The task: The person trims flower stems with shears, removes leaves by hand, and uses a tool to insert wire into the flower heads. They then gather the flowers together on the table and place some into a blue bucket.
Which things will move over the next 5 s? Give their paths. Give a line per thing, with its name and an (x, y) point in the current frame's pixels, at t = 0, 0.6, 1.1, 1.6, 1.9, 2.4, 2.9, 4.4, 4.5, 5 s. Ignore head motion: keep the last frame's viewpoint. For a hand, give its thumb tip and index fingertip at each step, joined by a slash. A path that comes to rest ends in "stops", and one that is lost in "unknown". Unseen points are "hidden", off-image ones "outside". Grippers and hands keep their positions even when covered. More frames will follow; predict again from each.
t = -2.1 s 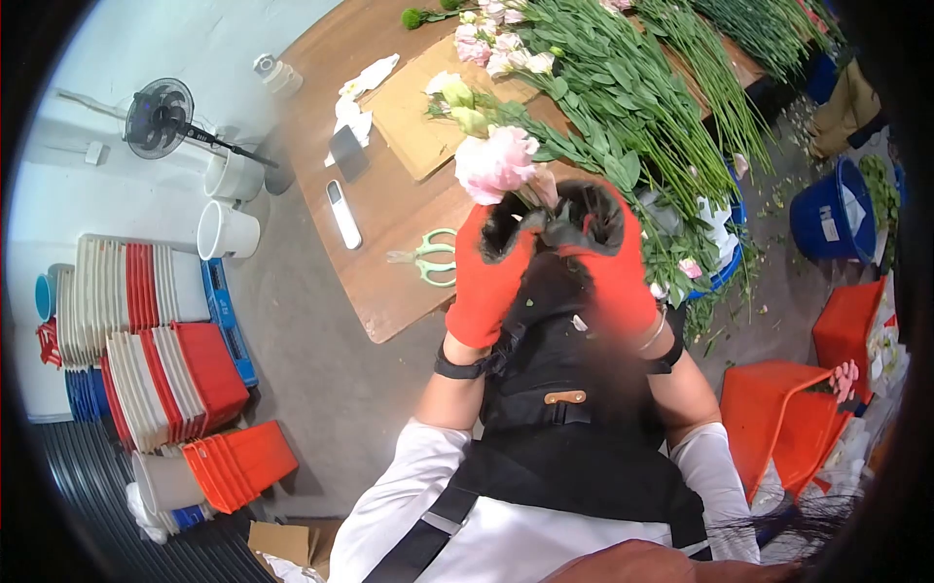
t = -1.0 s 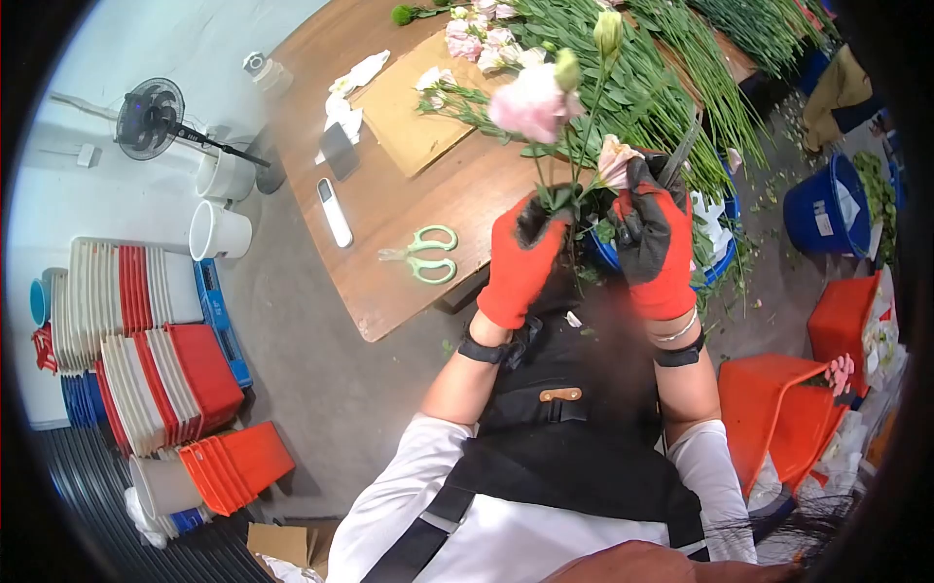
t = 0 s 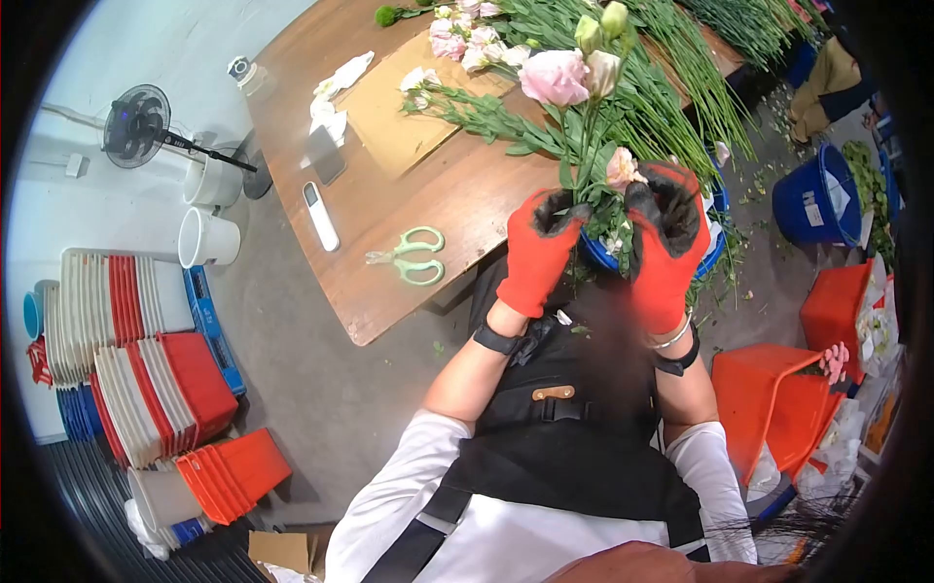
pink and white lisianthus stem: (575, 105) (552, 93) (491, 123) (534, 205) (547, 194) (506, 204) (518, 211) (443, 161) (465, 166) (529, 180)
wilted pale pink blossom: (623, 169) (570, 258) (644, 212) hidden hidden hidden hidden hidden hidden hidden
left hand: (581, 218)/(577, 201) (570, 216)/(564, 204) (539, 223)/(537, 209) (554, 249)/(549, 213) (559, 257)/(538, 222) (536, 231)/(518, 195) (545, 229)/(518, 192) (519, 216)/(525, 197) (533, 229)/(538, 207) (559, 237)/(539, 205)
right hand: (632, 204)/(644, 172) (578, 277)/(585, 225) (677, 209)/(679, 177) (584, 248)/(595, 191) (585, 250)/(604, 217) (562, 264)/(578, 221) (577, 220)/(592, 181) (655, 211)/(669, 168) (632, 207)/(643, 154) (589, 177)/(600, 124)

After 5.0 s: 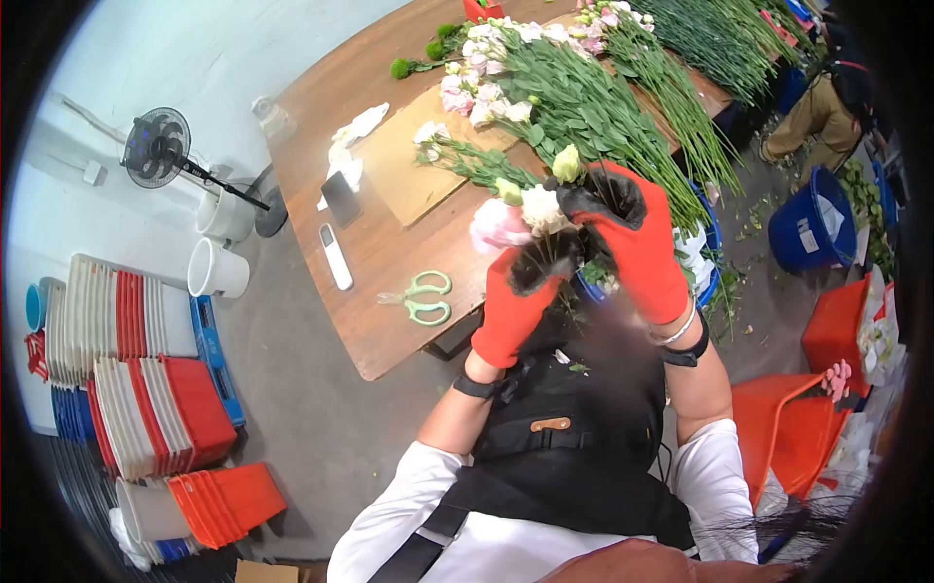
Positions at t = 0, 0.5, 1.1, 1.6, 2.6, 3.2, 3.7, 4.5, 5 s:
pink and white lisianthus stem: (525, 223) (490, 223) (486, 222) (539, 226) (556, 307) (531, 321) (521, 345) (549, 346) (541, 338)
metal tweezers: hidden hidden hidden hidden hidden hidden (591, 295) (619, 339) (616, 337)
left hand: (552, 273)/(535, 245) (514, 238)/(487, 215) (525, 235)/(499, 220) (548, 247)/(528, 218) (558, 339)/(513, 283) (560, 354)/(534, 313) (531, 343)/(525, 314) (546, 353)/(537, 321) (546, 347)/(533, 315)
right hand: (572, 217)/(581, 174) (557, 239)/(562, 202) (553, 286)/(582, 225) (575, 254)/(582, 198) (580, 313)/(583, 260) (561, 334)/(561, 285) (622, 337)/(622, 281) (657, 379)/(642, 329) (655, 377)/(641, 327)

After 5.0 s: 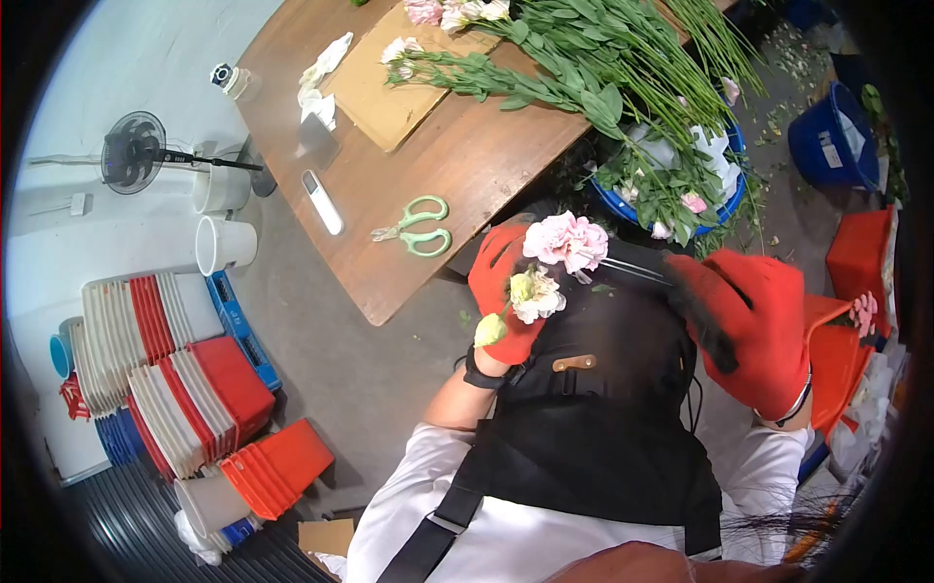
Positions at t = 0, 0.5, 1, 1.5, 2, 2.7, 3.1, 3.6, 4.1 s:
metal tweezers: (645, 273) (642, 273) (645, 275) (638, 266) (617, 277) (618, 279) (609, 275) (644, 245) (628, 274)
right hand: (696, 325)/(678, 261) (689, 321)/(669, 260) (695, 322)/(677, 260) (697, 319)/(680, 256) (663, 326)/(648, 276) (667, 332)/(653, 284) (660, 330)/(645, 287) (698, 305)/(684, 245) (673, 327)/(661, 267)

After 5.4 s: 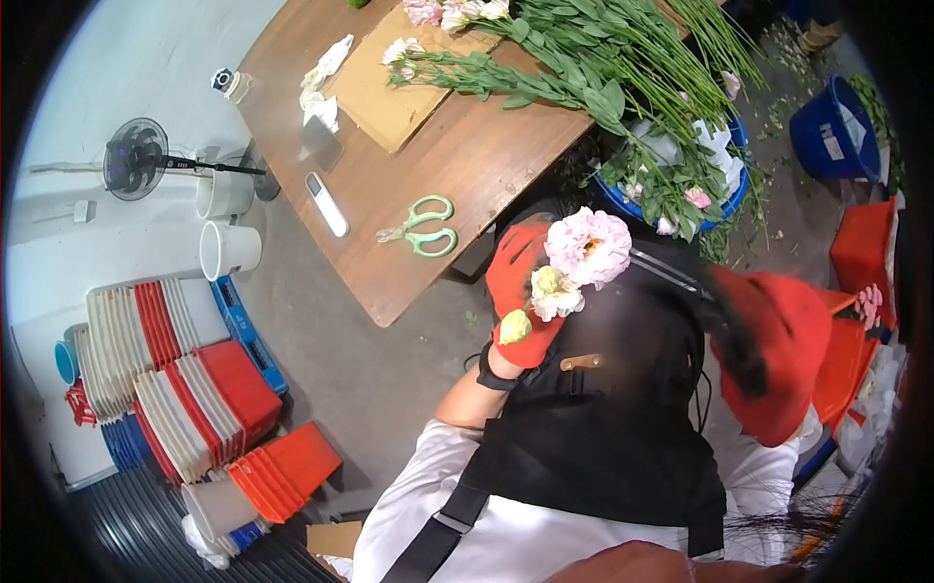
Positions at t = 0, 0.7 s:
metal tweezers: (671, 274) (645, 270)
right hand: (718, 334)/(718, 272) (692, 319)/(679, 265)

